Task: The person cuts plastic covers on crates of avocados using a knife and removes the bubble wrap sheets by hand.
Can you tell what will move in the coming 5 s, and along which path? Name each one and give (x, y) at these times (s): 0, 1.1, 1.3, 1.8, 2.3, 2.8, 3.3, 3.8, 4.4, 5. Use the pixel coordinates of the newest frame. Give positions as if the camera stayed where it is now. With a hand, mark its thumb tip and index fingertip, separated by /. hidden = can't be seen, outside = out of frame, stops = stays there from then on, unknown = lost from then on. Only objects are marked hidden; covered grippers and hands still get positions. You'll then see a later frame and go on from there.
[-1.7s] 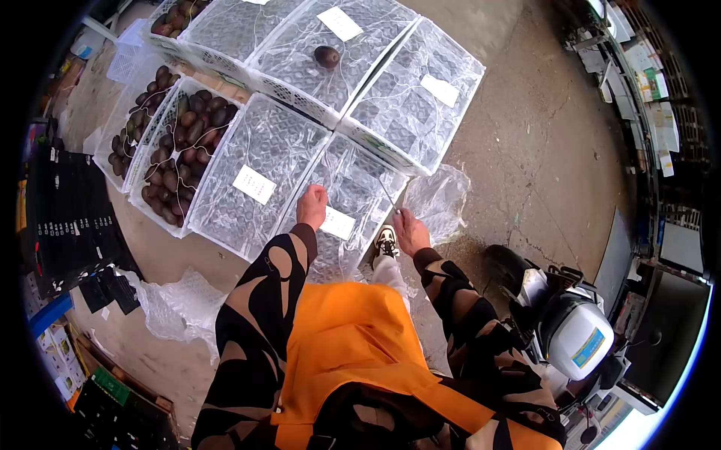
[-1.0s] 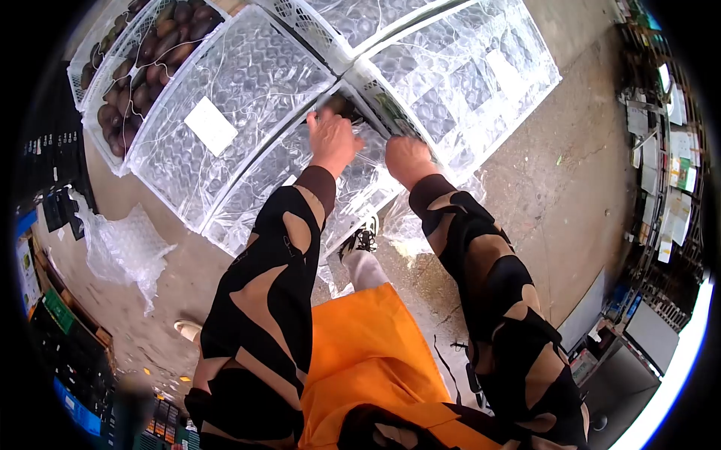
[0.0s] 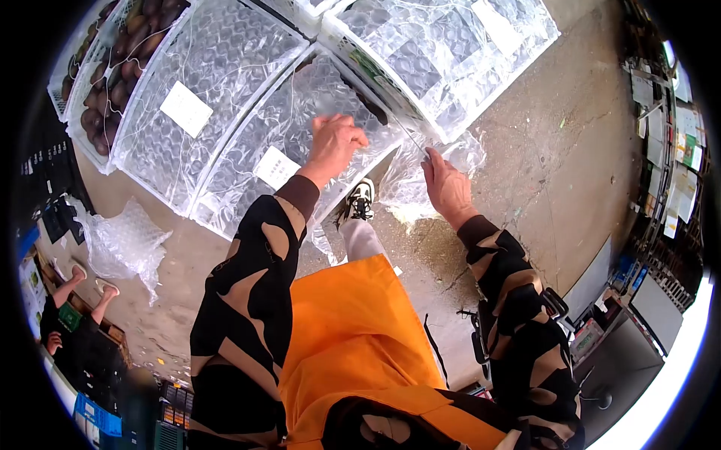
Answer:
knife with wooden handle: (419, 146) (376, 200) (366, 213) (375, 234) (336, 235) (336, 254) (293, 276) (294, 292) (288, 288) (263, 269)
bubble wrap sheet with white label: (293, 152) (301, 143) (311, 149) (304, 143) (307, 148) (295, 151) (294, 157) (289, 163) (291, 173) (291, 173)
left hand: (361, 144)/(356, 144) (363, 145)/(364, 142) (357, 153)/(366, 144) (348, 167)/(344, 165) (314, 201)/(325, 195) (296, 206)/(302, 199) (279, 222)/(287, 222) (262, 240)/(265, 230) (197, 208)/(196, 205) (214, 270)/(213, 267)
right hand: (427, 163)/(431, 154) (371, 216)/(372, 218) (366, 227)/(367, 228) (366, 251)/(366, 252) (335, 253)/(340, 254) (328, 272)/(330, 276) (290, 288)/(297, 290) (294, 304)/(301, 300) (287, 296)/(295, 289) (267, 281)/(277, 277)

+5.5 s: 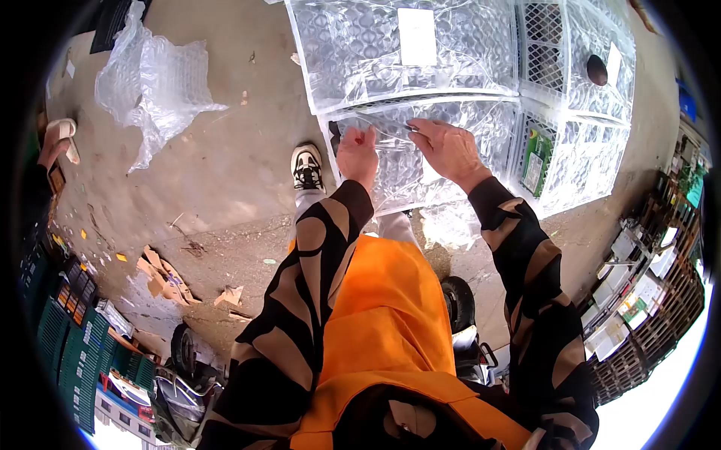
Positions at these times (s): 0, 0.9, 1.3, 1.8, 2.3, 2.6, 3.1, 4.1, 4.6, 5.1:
knife with wooden handle: (397, 124) (453, 74) (454, 120) (455, 101) (485, 99) (532, 92) (502, 104) (526, 100) (521, 104) (537, 139)
bubble wrap sheet with white label: (422, 155) (422, 154) (425, 155) (423, 155) (434, 156) (453, 149) (427, 151) (437, 151) (444, 156) (457, 149)
left hand: (374, 131)/(366, 142) (425, 178)/(417, 174) (429, 144)/(405, 138) (421, 143)/(423, 141) (466, 171)/(467, 170) (468, 222)/(456, 186) (469, 124)/(462, 128) (503, 126)/(487, 133) (508, 139)/(492, 145) (436, 136)/(436, 120)
right hand: (416, 135)/(417, 125) (464, 99)/(461, 92) (464, 124)/(463, 117) (463, 108)/(466, 105) (501, 100)/(504, 98) (546, 101)/(547, 100) (511, 109)/(513, 106) (535, 104)/(541, 105) (528, 108)/(535, 108) (531, 161)/(536, 170)

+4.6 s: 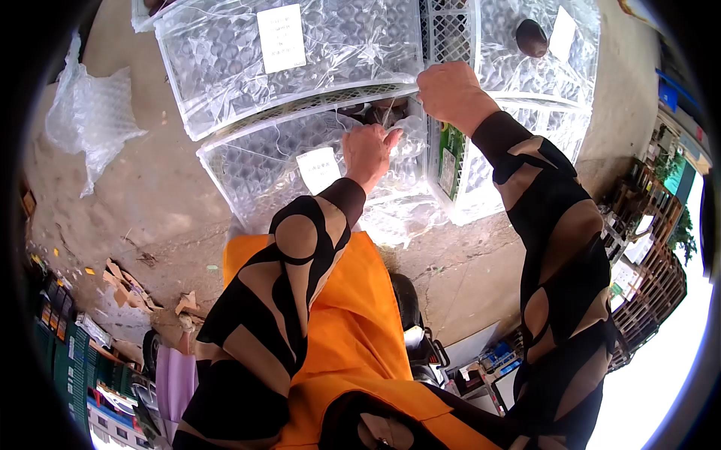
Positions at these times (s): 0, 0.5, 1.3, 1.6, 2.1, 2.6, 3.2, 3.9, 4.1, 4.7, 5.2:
knife with wooden handle: (410, 93) (424, 137) (438, 197) (386, 221) (293, 239) (299, 228) (292, 94) (186, 4) (188, 4) (332, 90) hidden
bubble wrap sheet with white label: (319, 166) (318, 157) (324, 158) (342, 154) (92, 250) (103, 63) (155, 45) stops
left hand: (401, 137)/(382, 146) (303, 147)/(299, 130) (251, 232)/(236, 217) (287, 202)/(278, 195) (72, 284)/(79, 285) (92, 111)/(90, 124) (191, 30)/(177, 30) (176, 29)/(175, 29) (180, 34)/(180, 32) (174, 155)/(164, 140) (175, 217)/(179, 216)
right hand: (420, 96)/(432, 95) (412, 166)/(426, 176) (416, 219)/(424, 232) (370, 242)/(382, 251) (287, 268)/(304, 271) (287, 252)/(301, 257) (289, 129)/(297, 137) (191, 3)/outside (192, 1)/outside (329, 121)/(327, 141) unknown

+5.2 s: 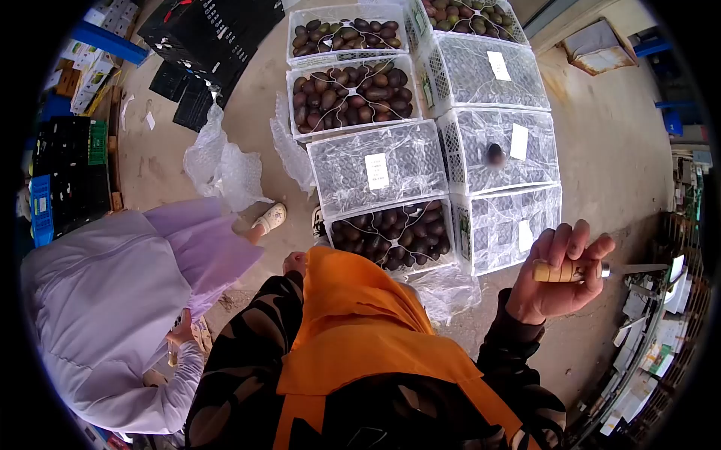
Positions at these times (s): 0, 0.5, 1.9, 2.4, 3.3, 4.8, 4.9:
knife with wooden handle: (603, 270) outside (455, 377) (441, 372) (438, 373) (469, 315) (478, 282)
left hand: (302, 252)/(303, 253) (353, 288)/(352, 283) (280, 306)/(279, 304) (317, 296)/(320, 291) (306, 291)/(303, 275) (320, 278)/(320, 276) (331, 270)/(331, 269)

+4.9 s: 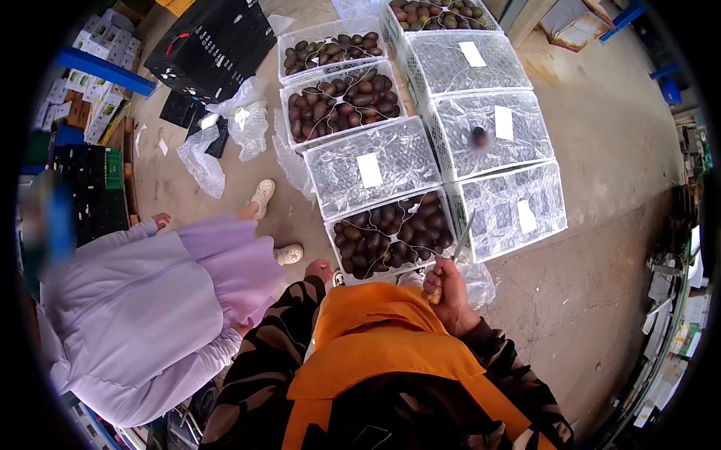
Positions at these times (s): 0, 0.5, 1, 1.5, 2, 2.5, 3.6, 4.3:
knife with wooden handle: (457, 249) (397, 171) (365, 141) (351, 136) (398, 126) (380, 126) (410, 118) (402, 119)
left hand: (330, 265)/(330, 264) (321, 156)/(316, 154) (328, 144)/(325, 142) (343, 149)/(341, 150) (367, 144)/(361, 137) (374, 143)/(371, 146) (399, 133)/(396, 132) (398, 131)/(396, 130)
right hand: (438, 258)/(440, 273) (398, 181)/(394, 194) (370, 149)/(376, 145) (358, 136)/(360, 133) (405, 129)/(405, 125) (387, 127)/(388, 124) (420, 120)/(420, 116) (411, 115)/(410, 113)

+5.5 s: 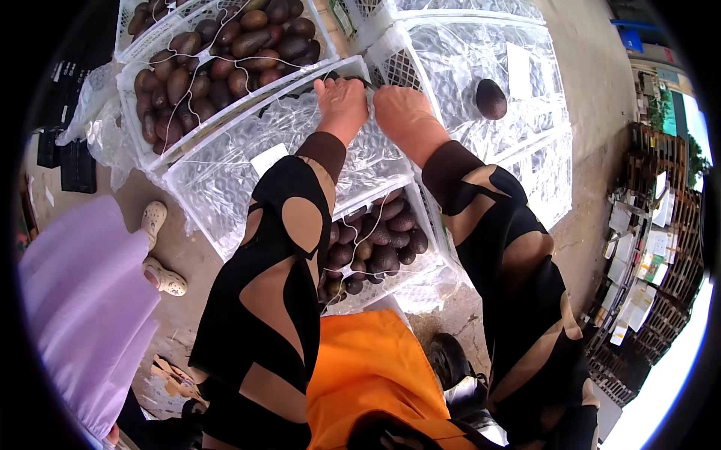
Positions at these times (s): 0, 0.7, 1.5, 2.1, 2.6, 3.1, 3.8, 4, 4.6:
knife with wooden handle: (371, 87) (408, 164) (389, 213) (344, 244) (332, 237) (305, 280) (269, 277) (255, 288) (209, 263)
bubble wrap sheet with white label: (284, 163) (288, 172) (293, 167) (288, 168) (278, 167) (273, 170) (262, 189) (264, 187) (252, 191)
left hand: (353, 104)/(356, 99) (382, 178)/(363, 166) (363, 173)/(364, 162) (310, 202)/(326, 196) (309, 204)/(309, 204) (291, 193)/(298, 189) (227, 192)/(231, 185) (223, 235)/(221, 233) (187, 264)/(188, 259)
right hand: (383, 105)/(385, 104) (418, 187)/(420, 171) (392, 228)/(391, 216) (346, 262)/(345, 248) (328, 253)/(331, 242) (313, 298)/(313, 285) (276, 290)/(273, 280) (258, 300)/(256, 291) (221, 286)/(220, 269)

